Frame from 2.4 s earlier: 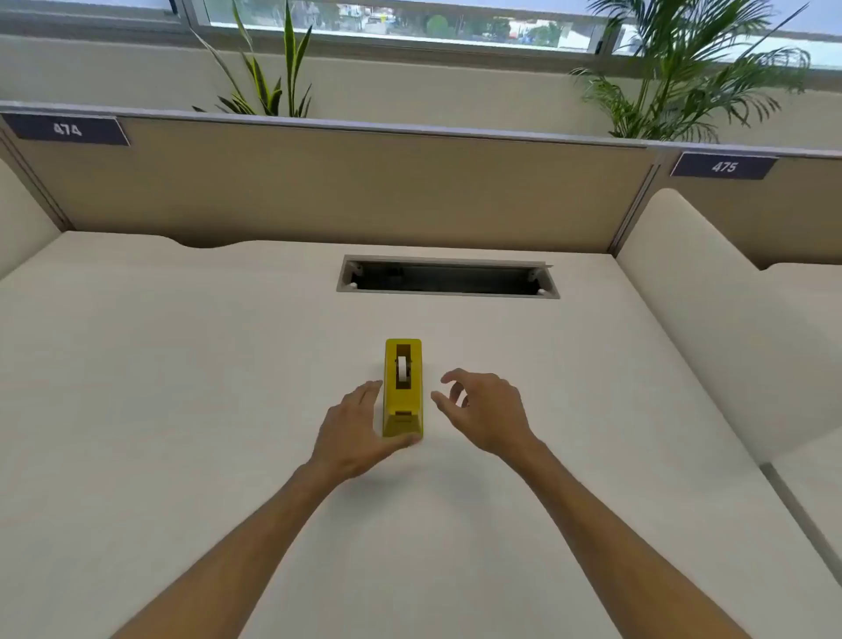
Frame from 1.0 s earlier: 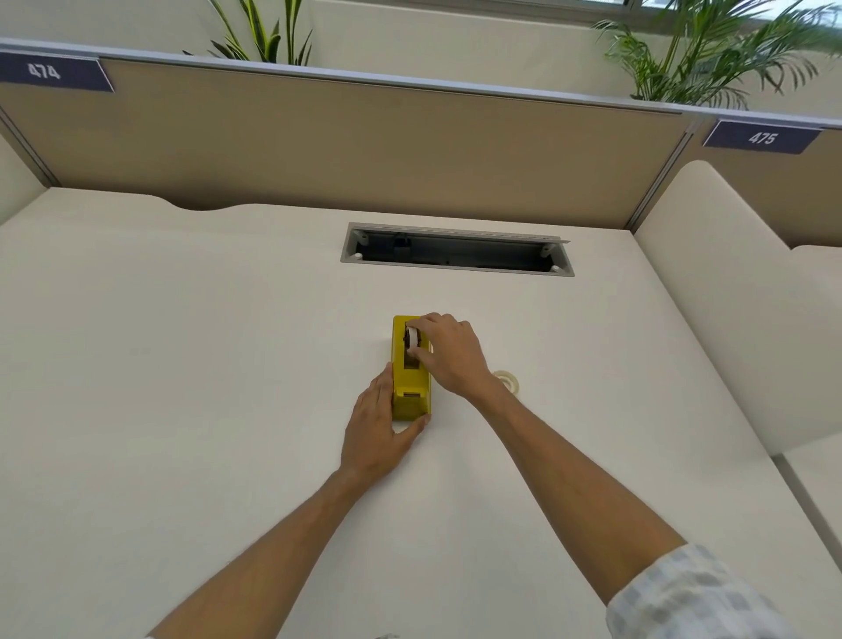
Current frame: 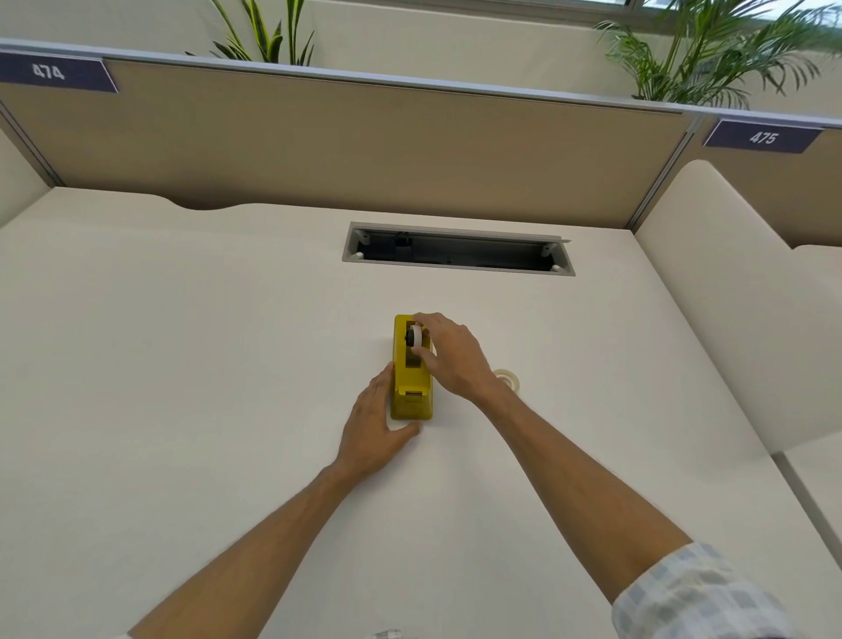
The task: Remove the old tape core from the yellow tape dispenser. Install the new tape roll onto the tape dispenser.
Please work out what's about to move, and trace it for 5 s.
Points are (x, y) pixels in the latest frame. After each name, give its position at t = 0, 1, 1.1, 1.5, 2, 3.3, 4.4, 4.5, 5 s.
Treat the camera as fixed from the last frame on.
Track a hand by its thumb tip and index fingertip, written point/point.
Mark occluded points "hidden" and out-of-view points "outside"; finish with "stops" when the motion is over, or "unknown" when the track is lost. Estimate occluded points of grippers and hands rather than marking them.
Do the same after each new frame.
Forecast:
white empty tape core: (417, 337) (417, 350) (417, 355) (422, 371) (463, 409) (468, 436) stops
black tape spindle: (412, 337) (408, 350) (407, 355) (411, 371) (399, 380) (421, 391) (435, 392) (435, 391) (428, 388)
clear yellowish tape roll: (505, 382) (505, 382) (505, 382) (505, 382) (505, 382) (505, 382) (457, 394) (451, 394) (433, 389)
left hand: (423, 419)/(394, 362) (391, 358)/(392, 336) (396, 360)/(401, 340) (403, 375)/(408, 357) (392, 384)/(396, 363) (411, 388)/(417, 378) (430, 402)/(429, 373) stops
right hand: (415, 346)/(416, 319) (410, 362)/(409, 331) (409, 367)/(408, 335) (415, 385)/(414, 352) (451, 423)/(466, 378) (471, 382)/(478, 362) (457, 402)/(459, 381) (452, 404)/(454, 380) (431, 402)/(442, 377)

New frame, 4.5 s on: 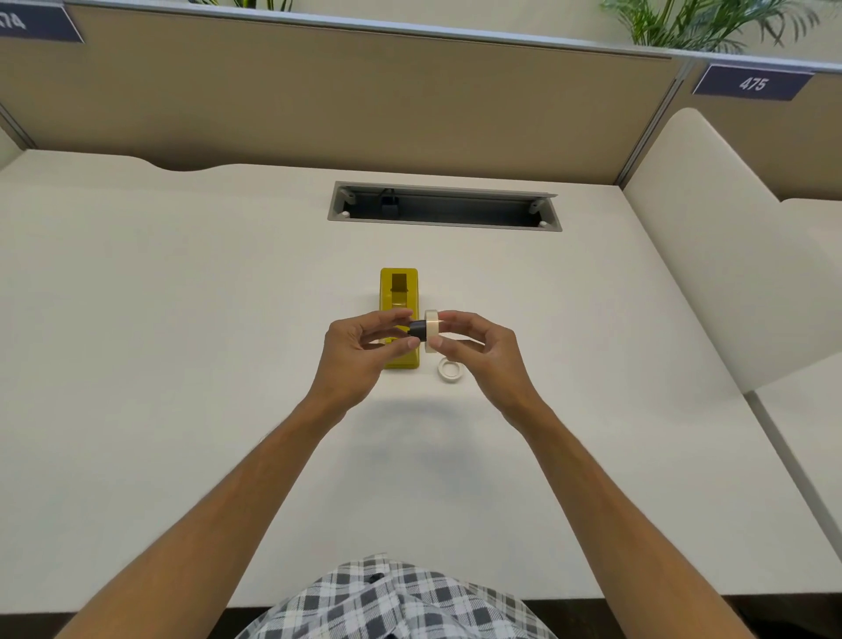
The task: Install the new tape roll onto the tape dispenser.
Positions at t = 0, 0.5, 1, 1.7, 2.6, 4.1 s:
black tape spindle: (417, 329) (410, 326) (418, 324) (409, 315) (398, 287) (395, 296)
clear yellowish tape roll: (432, 331) (414, 326) (426, 326) (415, 314) (403, 285) (398, 292)
left hand: (414, 341)/(411, 315) (412, 341)/(406, 318) (421, 347)/(412, 299) (416, 333)/(413, 292) (396, 300)/(400, 273) (397, 305)/(400, 279)
right hand: (433, 341)/(435, 320) (413, 338)/(423, 317) (412, 323)/(424, 325) (406, 310)/(415, 315) (398, 282)/(405, 289) (401, 302)/(399, 298)

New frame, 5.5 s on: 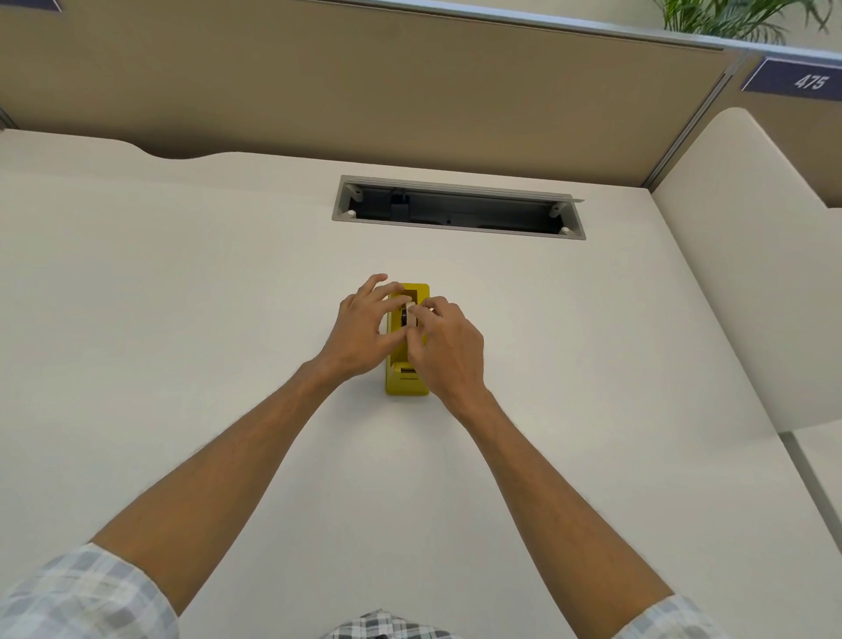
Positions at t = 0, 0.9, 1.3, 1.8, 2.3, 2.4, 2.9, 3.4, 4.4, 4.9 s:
right hand: (417, 323)/(413, 314) (419, 326)/(415, 316) (421, 329)/(416, 318) (419, 330)/(414, 316) (420, 330)/(414, 317) (420, 330)/(413, 316) (422, 326)/(415, 309) (420, 308)/(417, 309) (424, 314)/(424, 314) (419, 306)/(417, 313)

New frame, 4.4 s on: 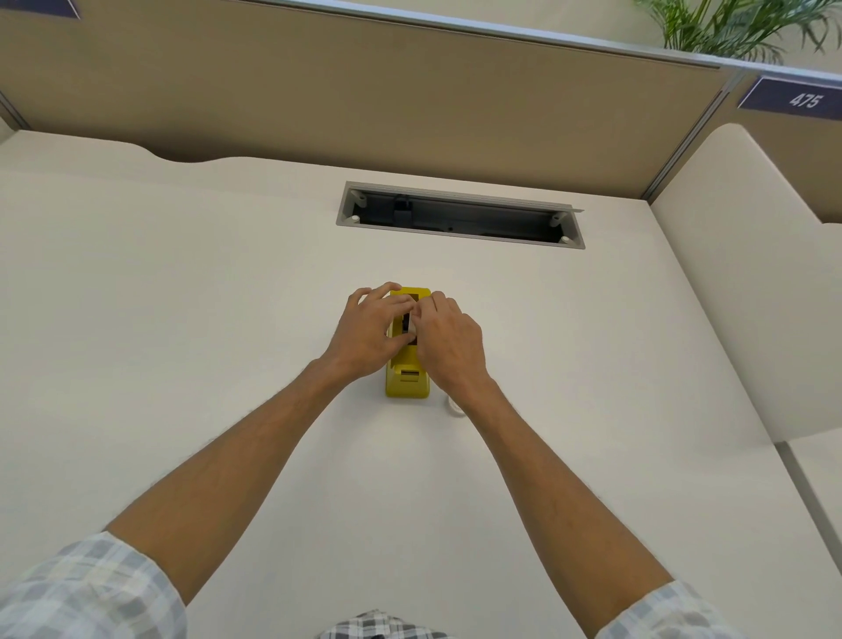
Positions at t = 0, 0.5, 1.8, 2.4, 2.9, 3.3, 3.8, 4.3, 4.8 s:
left hand: (417, 328)/(419, 303) (417, 329)/(418, 306) (403, 333)/(410, 295) (401, 334)/(406, 300) (402, 335)/(404, 304) (399, 338)/(404, 308) (403, 332)/(400, 327) (414, 341)/(408, 348) (412, 331)/(416, 351)
right hand: (424, 317)/(424, 318) (420, 310)/(418, 316) (423, 334)/(423, 342) (421, 347)/(420, 352) (417, 372)/(416, 377) (416, 386)/(415, 387) stops

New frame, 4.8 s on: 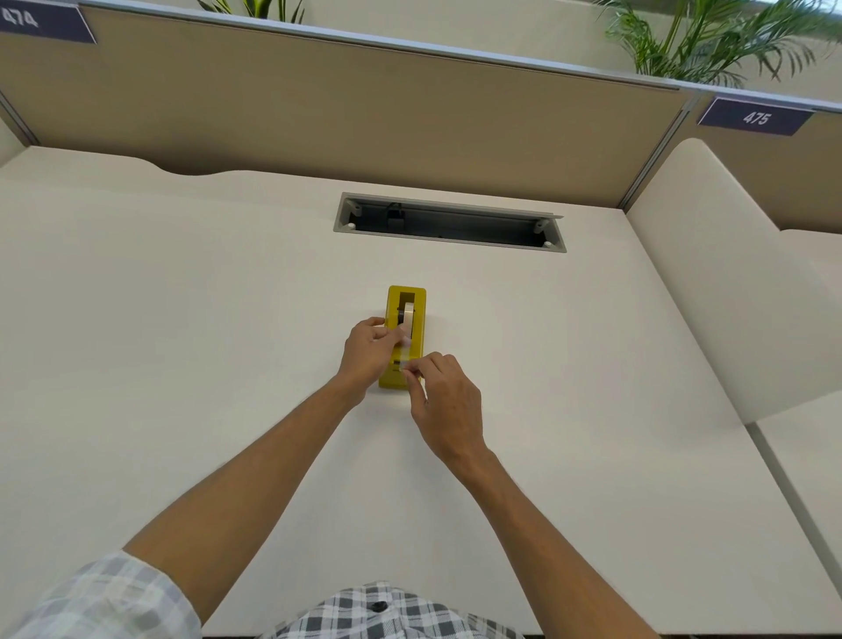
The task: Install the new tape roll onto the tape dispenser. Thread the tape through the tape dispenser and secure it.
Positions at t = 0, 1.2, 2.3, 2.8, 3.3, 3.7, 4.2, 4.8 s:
left hand: (406, 321)/(410, 340) (397, 368)/(391, 354) (391, 333)/(392, 312) (407, 322)/(413, 305) (415, 319)/(410, 308) (416, 325)/(413, 301) (412, 309)/(415, 304) (410, 329)/(406, 276)
right hand: (409, 371)/(407, 371) (404, 380)/(408, 376) (409, 364)/(409, 365) (419, 316)/(421, 316) (420, 270)/(419, 268) (414, 273)/(416, 271) (412, 279)/(416, 275) (411, 291)/(415, 288)

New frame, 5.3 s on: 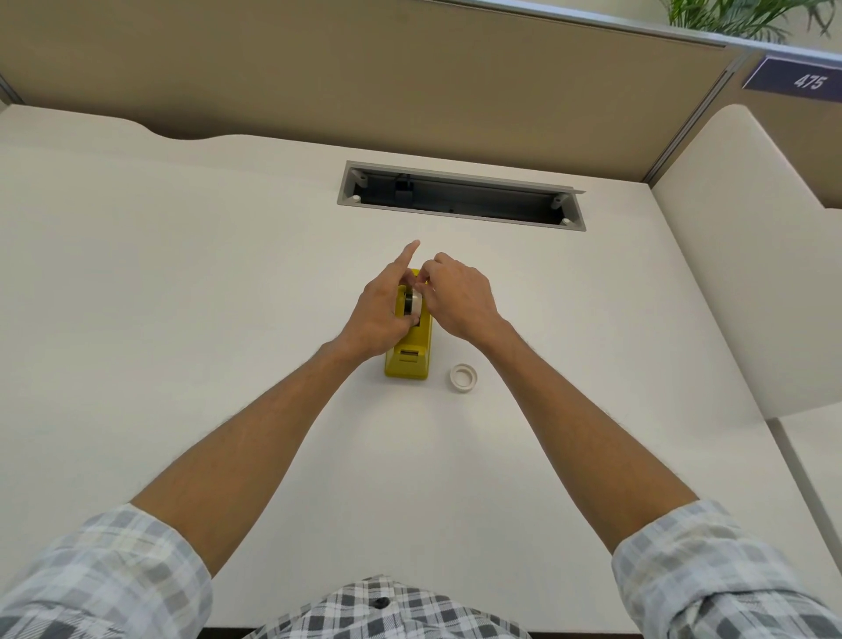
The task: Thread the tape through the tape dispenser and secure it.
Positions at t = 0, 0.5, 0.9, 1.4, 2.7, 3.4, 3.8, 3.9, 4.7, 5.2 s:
black tape spindle: (409, 304) (408, 304) (408, 303) (409, 292) (426, 303) (421, 290) (415, 291) (412, 293) (409, 300) (409, 302)
clear yellowish tape roll: (416, 304) (415, 304) (414, 301) (416, 292) (427, 300) (423, 287) (420, 289) (417, 290) (414, 299) (414, 300)
left hand: (420, 315)/(414, 243) (419, 313)/(410, 242) (406, 320)/(403, 251) (412, 320)/(404, 276) (422, 301)/(432, 291) (431, 308)/(422, 273) (416, 307)/(420, 273) (414, 310)/(420, 278) (410, 309)/(417, 283) (414, 304)/(417, 287)
right hand: (417, 277)/(424, 278) (419, 291)/(417, 279) (409, 312)/(415, 290) (408, 303)/(419, 281) (430, 296)/(430, 289) (421, 287)/(424, 294) (413, 289)/(421, 294) (412, 291)/(421, 291) (415, 295)/(416, 293) (423, 311)/(416, 301)

